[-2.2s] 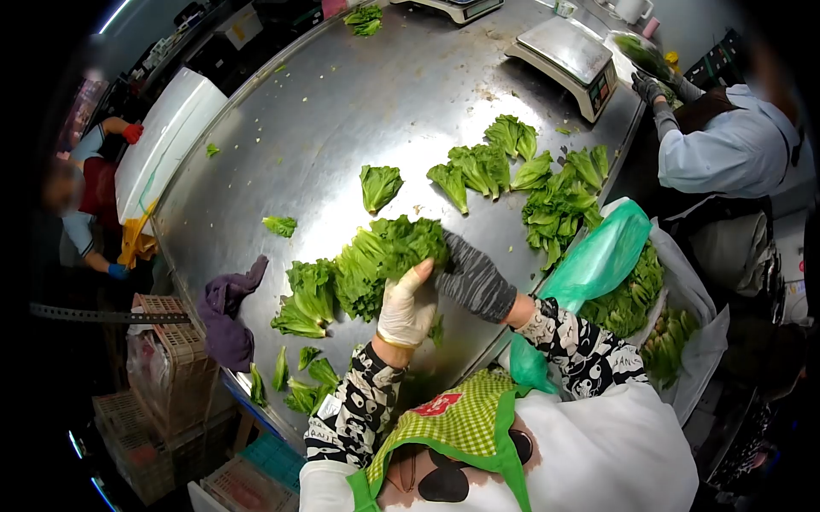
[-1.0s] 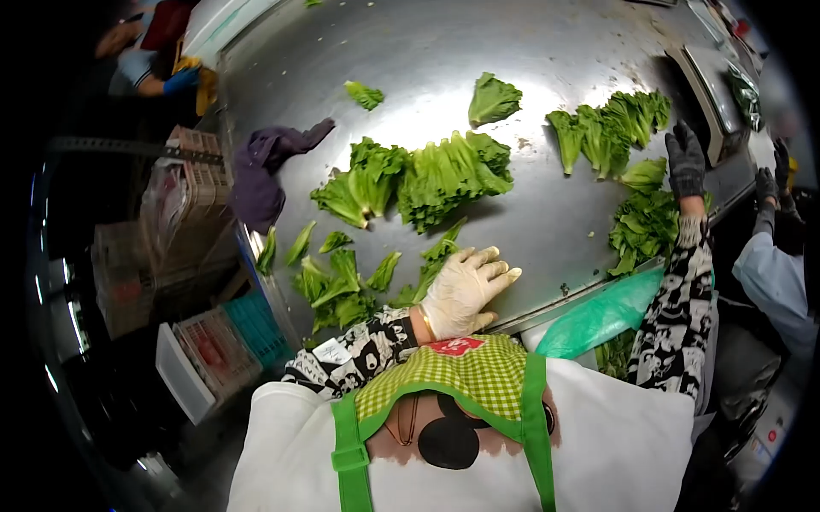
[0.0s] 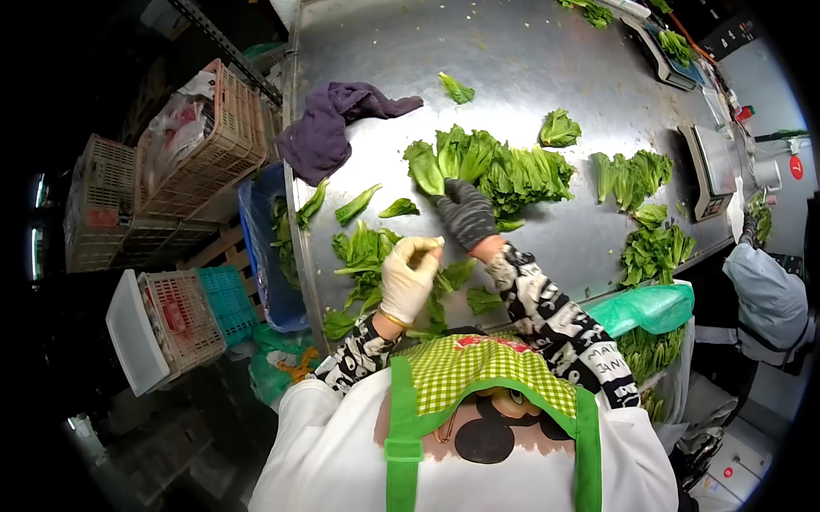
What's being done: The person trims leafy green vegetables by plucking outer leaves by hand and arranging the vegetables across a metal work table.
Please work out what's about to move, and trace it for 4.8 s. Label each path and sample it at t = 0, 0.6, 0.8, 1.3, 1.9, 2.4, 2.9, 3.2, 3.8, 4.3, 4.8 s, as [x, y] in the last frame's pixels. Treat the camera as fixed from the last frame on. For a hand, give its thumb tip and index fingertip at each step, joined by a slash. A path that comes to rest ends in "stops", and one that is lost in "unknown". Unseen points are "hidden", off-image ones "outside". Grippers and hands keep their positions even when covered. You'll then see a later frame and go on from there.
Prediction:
green lettuce head: [425, 169] [472, 218] [487, 227] [514, 216] [531, 215] [485, 200] [409, 155] [439, 180] [498, 225] [415, 212] [500, 208]
green lettuce head: [452, 154] [452, 154] [452, 154] [452, 154] [452, 154] [452, 154] [439, 155] [483, 176] [529, 194] [540, 198] [538, 201]
left hand: [438, 250]/[436, 247] [491, 232]/[491, 225] [518, 239]/[511, 230] [521, 232]/[528, 229] [531, 234]/[533, 237] [516, 215]/[513, 211] [436, 166]/[432, 166] [477, 194]/[478, 188] [536, 238]/[519, 213] [449, 221]/[446, 218] [536, 234]/[528, 219]
right hand: [437, 196]/[446, 183] [508, 257]/[506, 238] [525, 244]/[533, 227] [543, 251]/[538, 240] [548, 253]/[542, 252] [556, 245]/[550, 250] [524, 269]/[524, 261] [533, 244]/[529, 233] [524, 249]/[528, 236] [539, 246]/[536, 236] [547, 242]/[539, 243]

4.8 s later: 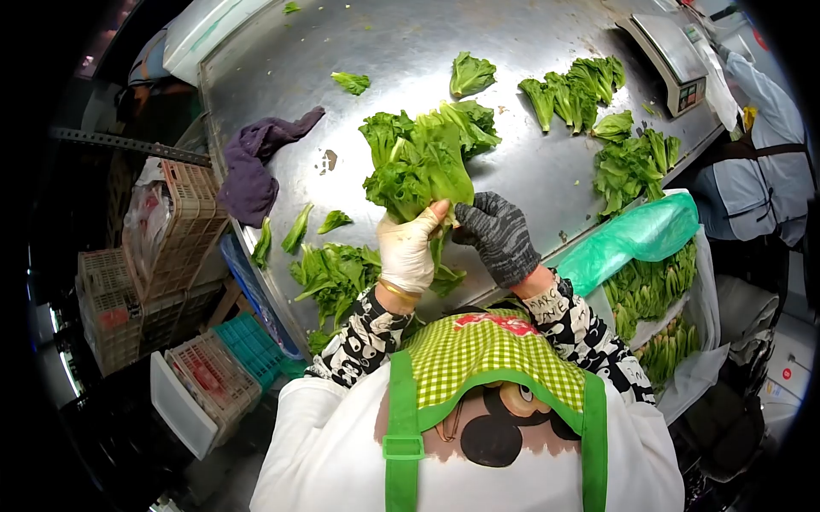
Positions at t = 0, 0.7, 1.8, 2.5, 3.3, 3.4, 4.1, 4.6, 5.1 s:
green lettuce head: [400, 189] [396, 236] [407, 185] [433, 168] [659, 58] [654, 62] [614, 66] stops
green lettuce head: [446, 164] [489, 153] [433, 186] [450, 174] [661, 61] [656, 65] [631, 64] hidden hidden
small pale lettuce piece: [612, 127] [612, 127] [612, 127] [612, 127] [612, 127] [612, 127] [603, 132] [618, 59] hidden
left hand: [442, 204]/[432, 190] [433, 222]/[400, 209] [419, 185]/[435, 174] [466, 198]/[460, 175] [474, 189]/[475, 176] [473, 196]/[472, 185] [497, 189]/[495, 185] [491, 203]/[489, 194] [448, 238]/[440, 201]
right hand: [460, 207]/[456, 210] [487, 192]/[479, 191] [467, 214]/[468, 192] [455, 224]/[470, 159] [651, 75]/[654, 75] [644, 77]/[648, 78] [614, 125]/[601, 107] [624, 74]/[620, 70] [528, 118]/[511, 103]

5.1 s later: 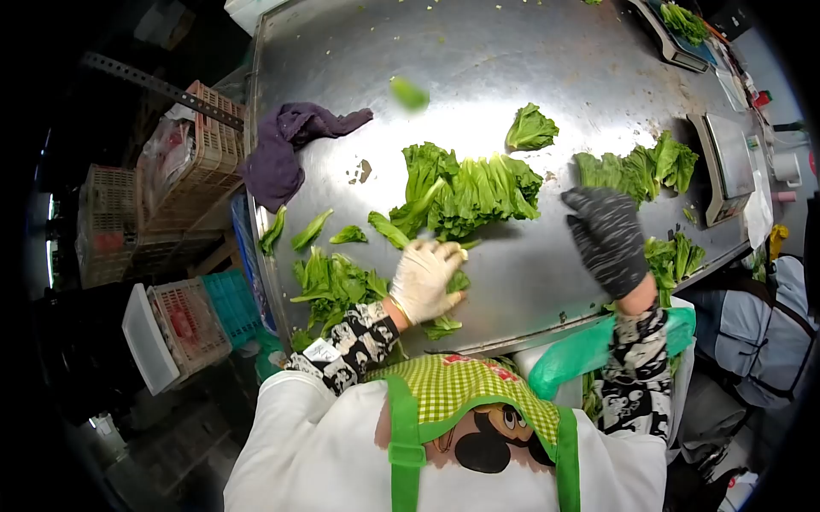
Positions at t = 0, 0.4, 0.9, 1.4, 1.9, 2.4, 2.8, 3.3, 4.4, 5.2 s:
green lettuce head: [427, 170] [427, 170] [427, 170] [417, 178] [452, 239] [451, 239] [432, 230] [473, 245] [412, 251] [656, 162]
pile of loose lettuce leaves: [338, 287] [368, 293] [358, 288] [345, 286] stops
left hand: [457, 293]/[461, 256] [369, 243]/[361, 221] [339, 225]/[329, 191] [414, 202]/[413, 203] [454, 282]/[451, 267] [456, 275]/[450, 249] [442, 266]/[415, 230] [429, 262]/[446, 256] [447, 265]/[443, 258] [477, 259]/[476, 251]
right hand: [577, 217]/[568, 198] [460, 302]/[470, 264] [410, 337]/[409, 308] [432, 322]/[441, 293] [470, 290]/[478, 277] [479, 282]/[477, 282] [454, 308]/[469, 288] [477, 305]/[468, 297] [478, 300]/[481, 290] [654, 188]/[652, 186]

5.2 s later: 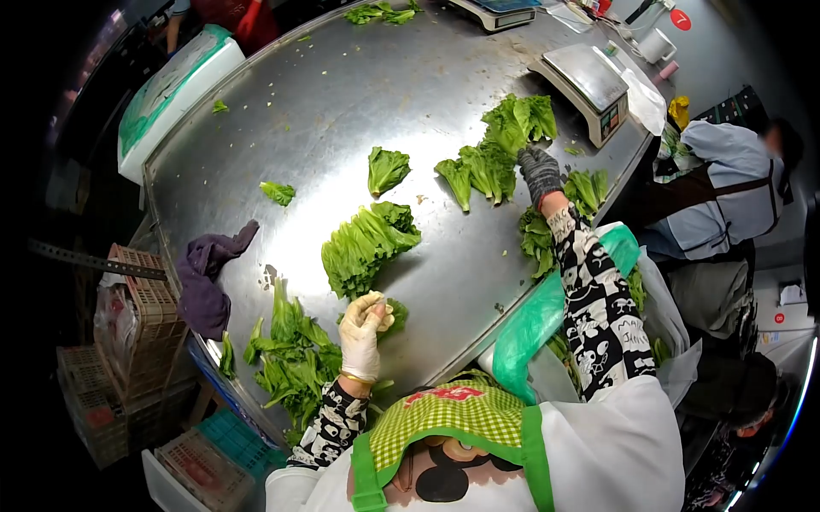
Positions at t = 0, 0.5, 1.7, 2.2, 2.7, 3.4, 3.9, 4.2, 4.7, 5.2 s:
green lettuce head: [509, 128] [491, 139] stops
large green lettuce head: [346, 262] [346, 262] [345, 277] [349, 287] [297, 343] [336, 320] [326, 341] [334, 323] [345, 319] [323, 331]
left hand: [380, 303]/[379, 297] [358, 291]/[356, 288] [360, 317]/[354, 318] [347, 324]/[360, 304] [333, 355]/[308, 328] [350, 332]/[354, 324] [349, 342]/[347, 329] [341, 325]/[355, 317] [343, 322]/[354, 311] [322, 322]/[337, 319]
right hand: [518, 151]/[518, 150] [518, 156]/[520, 148] [377, 311]/[366, 309] [381, 322]/[380, 325] [383, 320]/[377, 314] [378, 331]/[377, 322] [382, 340]/[383, 325] [375, 340]/[375, 316] [385, 330]/[386, 324] [401, 318]/[403, 301]

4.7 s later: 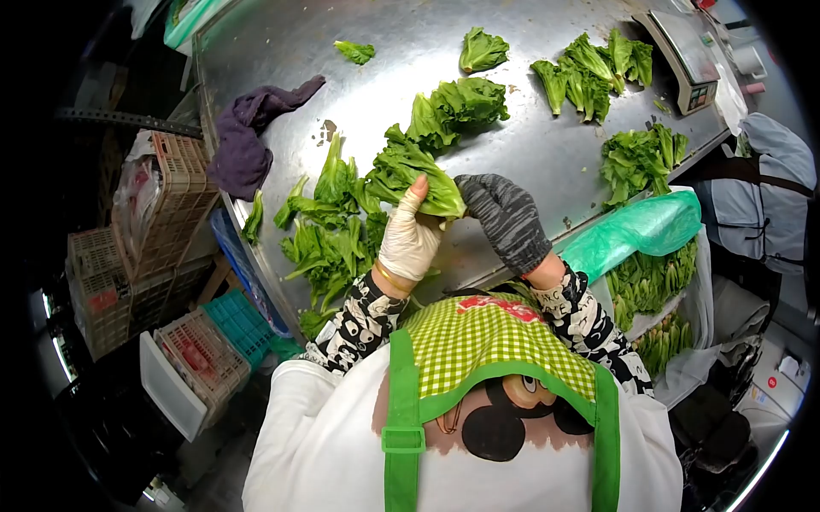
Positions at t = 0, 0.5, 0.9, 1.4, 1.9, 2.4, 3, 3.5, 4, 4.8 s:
large green lettuce head: [416, 179] [386, 188] [458, 135] [503, 111] [540, 68] [558, 69] [513, 83] stops
green lettuce head: [408, 156] [408, 156] [408, 156] [408, 161] [405, 158] [371, 155] [371, 155] [370, 145] [398, 160] [415, 169]
left hand: [416, 179]/[429, 172] [391, 174]/[408, 176] [425, 172]/[439, 167] [470, 214]/[478, 191] [431, 213]/[429, 189] [353, 200]/[352, 199] [328, 182]/[308, 163] [365, 157]/[374, 155] [399, 179]/[408, 167] [432, 192]/[423, 179]
right hand: [465, 198]/[464, 193] [478, 194]/[481, 179] [485, 192]/[479, 180] [528, 156]/[522, 151] [557, 100]/[555, 98] [573, 97]/[576, 95] [441, 184]/[438, 171] [438, 209]/[433, 199] [444, 196]/[444, 178] [459, 199]/[454, 187]

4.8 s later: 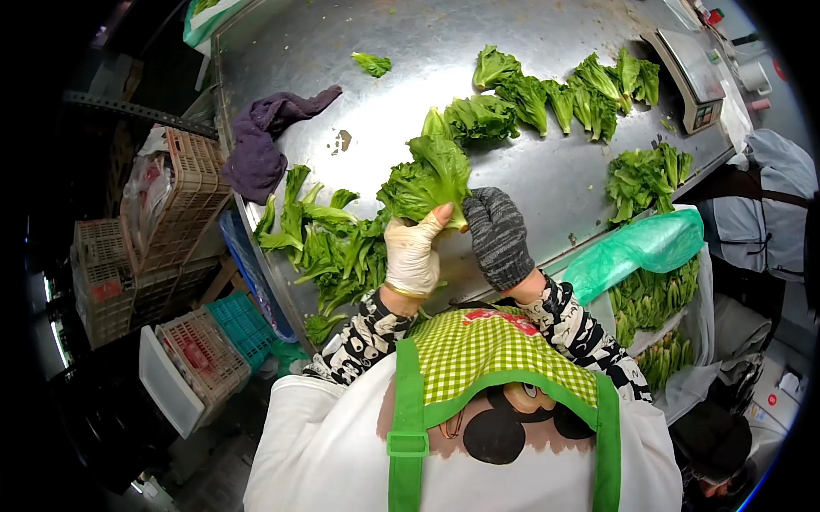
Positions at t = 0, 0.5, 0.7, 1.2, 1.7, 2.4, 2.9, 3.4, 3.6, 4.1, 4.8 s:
green lettuce head: [428, 182] [398, 183] [423, 181] [426, 191] [422, 202] [414, 209] [429, 192] [521, 107] [566, 80] [569, 96] [569, 96]
green lettuce head: [437, 128] [437, 128] [437, 128] [437, 128] [437, 128] [437, 128] [437, 128] [437, 128] [437, 128] [422, 135] [444, 178]
left hand: [444, 205]/[435, 192] [409, 202]/[408, 188] [427, 206]/[424, 188] [442, 212]/[440, 197] [412, 219]/[446, 191] [426, 213]/[437, 193] [436, 200]/[448, 190] [452, 197]/[452, 186] [431, 167]/[425, 160] [422, 141]/[409, 132] [437, 201]/[408, 163]
right hand: [469, 213]/[465, 201] [485, 214]/[483, 207] [468, 226]/[457, 224] [465, 225]/[469, 199] [473, 221]/[468, 202] [496, 197]/[488, 199] [467, 227]/[469, 207] [541, 158]/[537, 153] [582, 112]/[584, 107] [570, 136]/[572, 127] [488, 197]/[489, 175]

